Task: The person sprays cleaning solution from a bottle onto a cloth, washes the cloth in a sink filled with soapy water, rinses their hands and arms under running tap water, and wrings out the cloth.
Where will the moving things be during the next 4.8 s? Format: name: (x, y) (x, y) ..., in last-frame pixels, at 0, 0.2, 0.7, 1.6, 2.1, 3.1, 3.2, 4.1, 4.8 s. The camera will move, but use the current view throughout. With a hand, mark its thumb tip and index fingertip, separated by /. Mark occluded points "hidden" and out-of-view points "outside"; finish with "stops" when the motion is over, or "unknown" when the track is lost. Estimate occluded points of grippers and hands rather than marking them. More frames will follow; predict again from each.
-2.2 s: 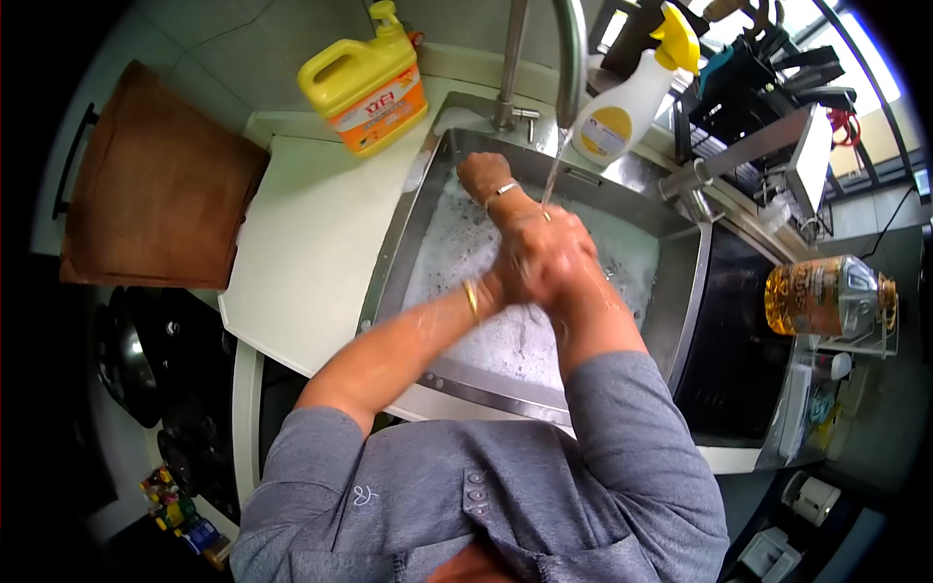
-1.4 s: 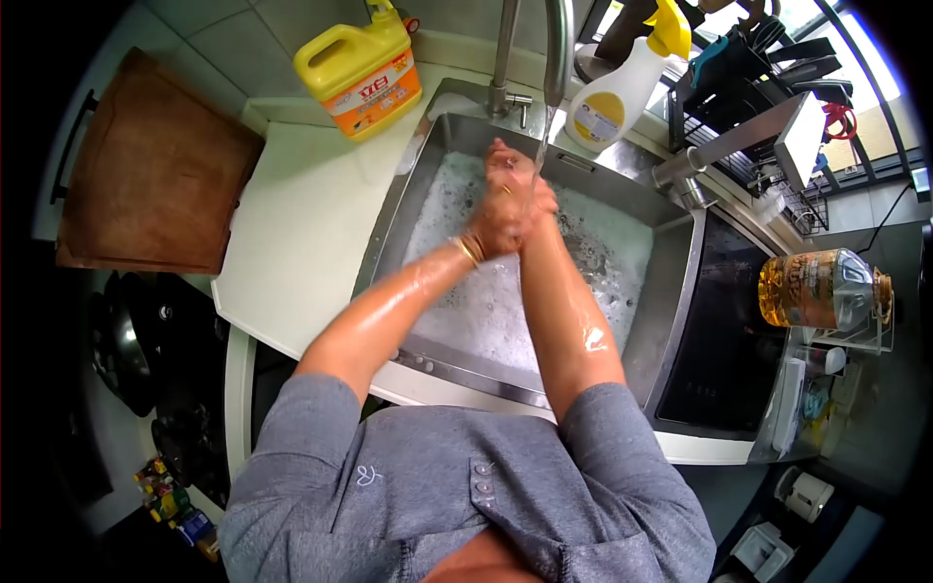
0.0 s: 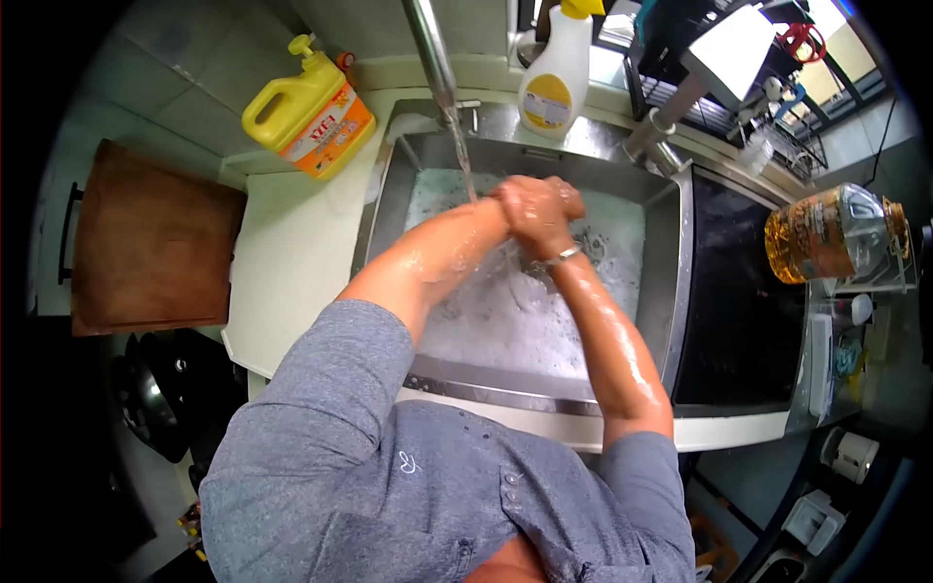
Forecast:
left hand: (561, 213)/(562, 208) (583, 219)/(584, 214) (615, 242)/(618, 237) (503, 193)/(524, 166) (506, 232)/(517, 213) (495, 205)/(495, 199) (491, 209)/(505, 213) (467, 230)/(479, 207) (495, 170)/(499, 173)
right hand: (505, 194)/(500, 199) (541, 187)/(534, 188) (509, 195)/(500, 180) (464, 192)/(460, 186) (490, 174)/(482, 172) (469, 183)/(477, 183) (463, 179)/(467, 181) (458, 189)/(465, 186) (453, 193)/(455, 194)

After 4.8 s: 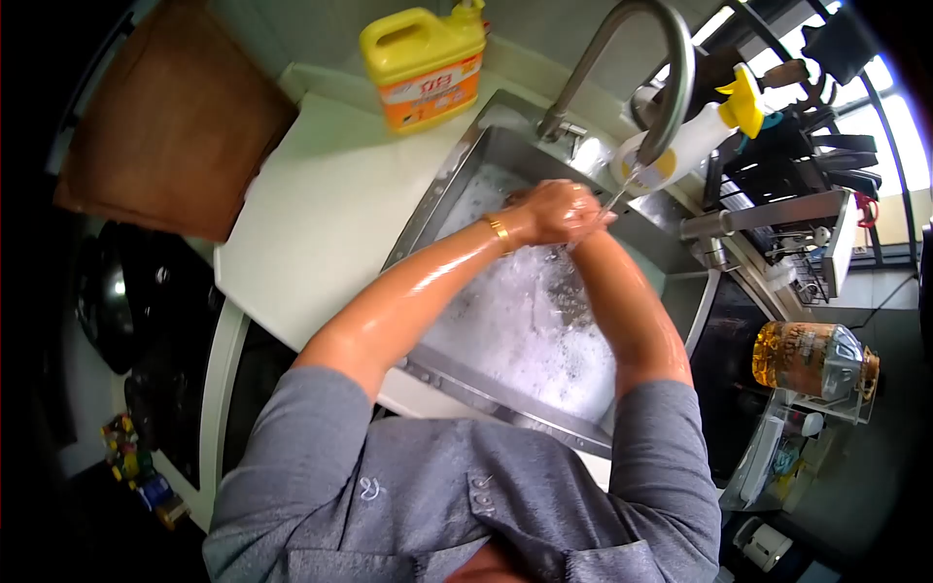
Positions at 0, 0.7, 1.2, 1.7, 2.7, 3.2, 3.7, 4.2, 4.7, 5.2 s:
left hand: (596, 211)/(593, 213) (595, 209)/(595, 217) (572, 258)/(586, 242) (584, 242)/(592, 235) (586, 170)/(601, 188) (615, 219)/(613, 216) (588, 202)/(580, 200) (562, 256)/(560, 253) (597, 229)/(601, 230) (607, 317)/(610, 299)
right hand: (515, 200)/(513, 201) (533, 236)/(532, 236) (584, 218)/(594, 208) (580, 223)/(569, 209) (590, 268)/(554, 247) (599, 234)/(570, 217) (546, 214)/(545, 215) (494, 339)/(469, 320) (527, 249)/(520, 233) (521, 218)/(522, 221)

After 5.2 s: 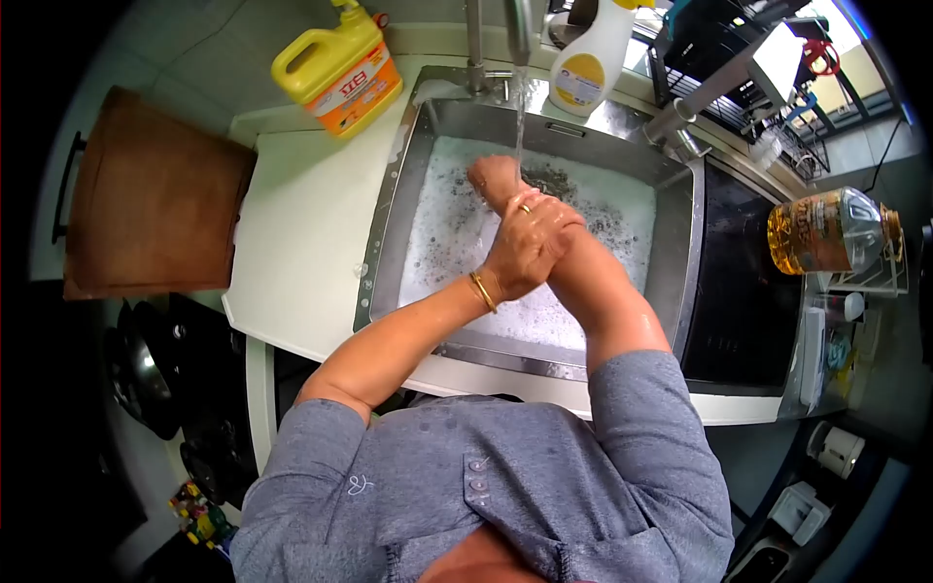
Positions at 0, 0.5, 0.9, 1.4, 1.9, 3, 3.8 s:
white cloth: hidden (505, 240) (505, 240) (505, 240) (505, 240) (505, 240) (469, 206)
left hand: (569, 230)/(573, 214) (425, 129)/(441, 131) (432, 174)/(439, 175) (444, 200)/(451, 202) (455, 212)/(461, 213) (444, 217)/(449, 219) (468, 193)/(485, 197)
right hand: (480, 174)/(484, 176) (508, 110)/(522, 98) (501, 85)/(495, 78) (516, 111)/(519, 102) (512, 67)/(512, 66) (502, 83)/(513, 78) (482, 198)/(492, 197)

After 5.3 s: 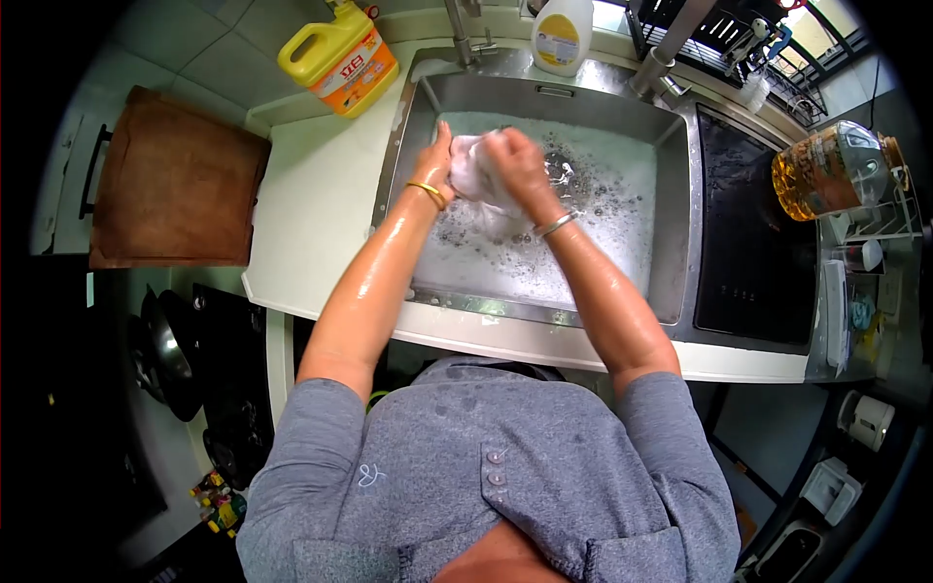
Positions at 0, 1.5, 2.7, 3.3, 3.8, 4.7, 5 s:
white cloth: (475, 172) (512, 183) (511, 193) (517, 194) (503, 204) (512, 145) (508, 210)
left hand: (445, 123)/(471, 139) (456, 161)/(452, 164) (458, 166)/(479, 174) (453, 160)/(472, 172) (461, 167)/(479, 177) (496, 162)/(510, 134) (470, 187)/(467, 180)
right hand: (490, 138)/(497, 154) (549, 186)/(560, 175) (535, 176)/(543, 187) (522, 171)/(523, 184) (522, 181)/(529, 188) (518, 169)/(522, 134) (527, 215)/(538, 195)

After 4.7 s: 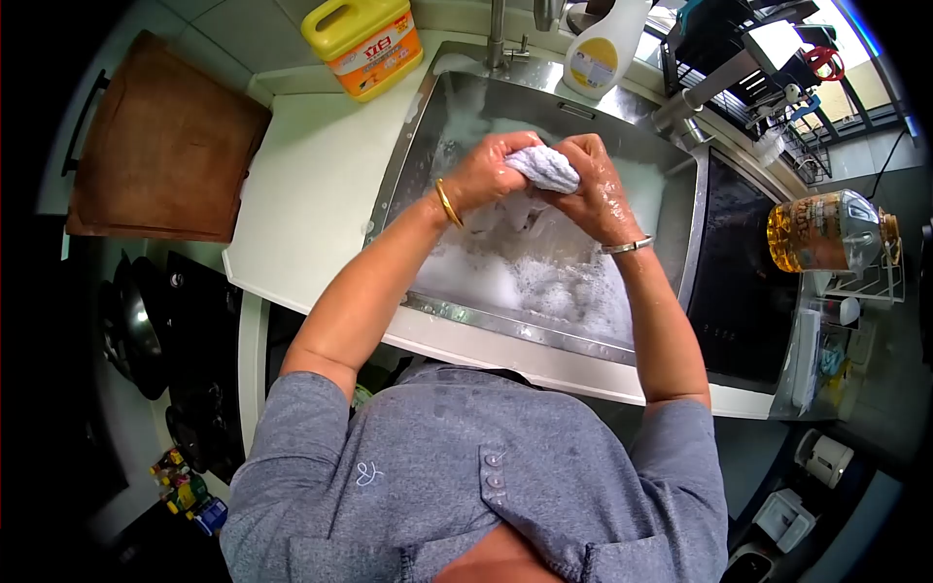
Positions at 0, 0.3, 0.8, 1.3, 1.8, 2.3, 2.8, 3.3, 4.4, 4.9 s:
white cloth: (542, 168) (508, 220) (501, 216) (543, 198) (562, 212) (523, 216) (538, 202) (566, 223) (501, 153) (520, 214)
left hand: (523, 182)/(542, 156) (481, 197)/(477, 187) (486, 176)/(529, 186) (532, 192)/(564, 189) (532, 199)/(578, 223) (520, 263)/(515, 236) (493, 166)/(519, 179) (594, 263)/(632, 218) (449, 94)/(440, 95) (547, 241)/(536, 224)
right hand: (543, 192)/(554, 158) (526, 228)/(540, 210) (528, 241)/(527, 219) (581, 183)/(562, 176) (599, 154)/(583, 150) (519, 183)/(529, 174) (591, 163)/(585, 159) (574, 132)/(543, 150) (597, 175)/(531, 137) (543, 140)/(522, 153)

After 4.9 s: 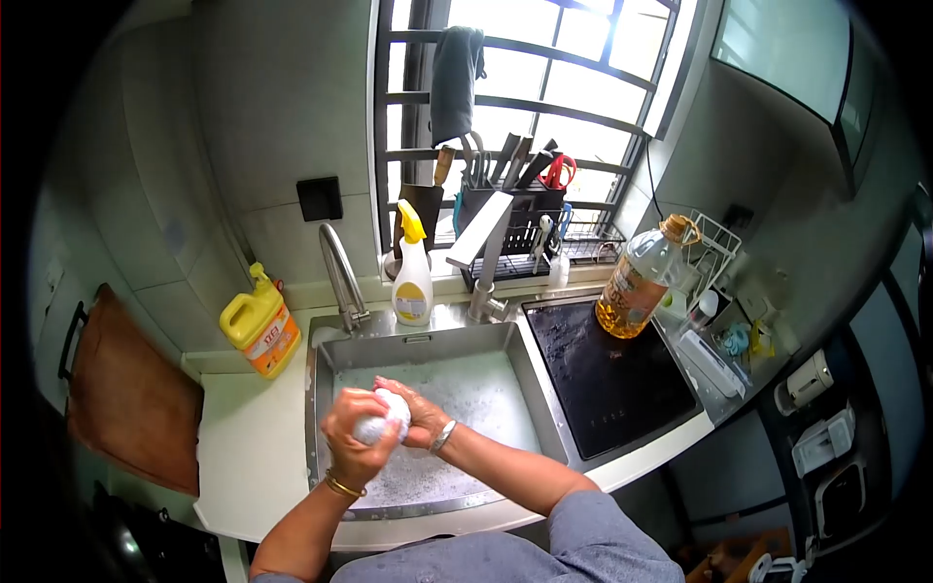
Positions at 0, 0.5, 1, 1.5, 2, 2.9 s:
white cloth: (383, 418) (405, 437) (405, 441) (409, 458) (395, 413) (385, 419)
left hand: (394, 423)/(382, 416) (431, 464)/(432, 460) (444, 475)/(447, 473) (443, 487)/(445, 485) (353, 401)/(391, 402) (397, 430)/(382, 409)
right hand: (383, 375)/(376, 387) (354, 399)/(370, 417) (359, 421)/(382, 441) (364, 435)/(379, 445) (378, 394)/(390, 385) (406, 381)/(391, 371)

